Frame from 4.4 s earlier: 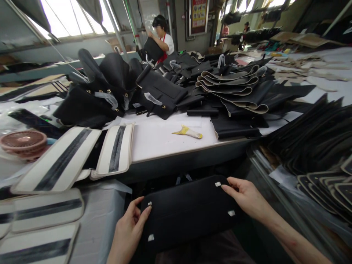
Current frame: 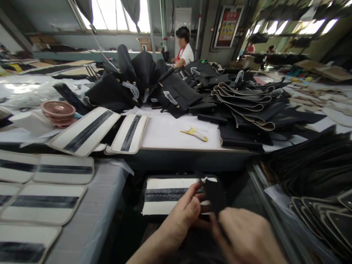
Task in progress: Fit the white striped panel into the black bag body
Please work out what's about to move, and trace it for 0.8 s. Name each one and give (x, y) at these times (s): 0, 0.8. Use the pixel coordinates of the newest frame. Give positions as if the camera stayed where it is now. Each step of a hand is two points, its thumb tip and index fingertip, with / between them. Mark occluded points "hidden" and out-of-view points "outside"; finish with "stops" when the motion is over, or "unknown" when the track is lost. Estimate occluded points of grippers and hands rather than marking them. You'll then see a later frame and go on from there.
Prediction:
black base panel with metal feet: (215, 202) (196, 204)
left hand: (198, 197)/(206, 185) (162, 184)/(161, 180)
right hand: (216, 222)/(223, 232) (240, 191)/(244, 201)

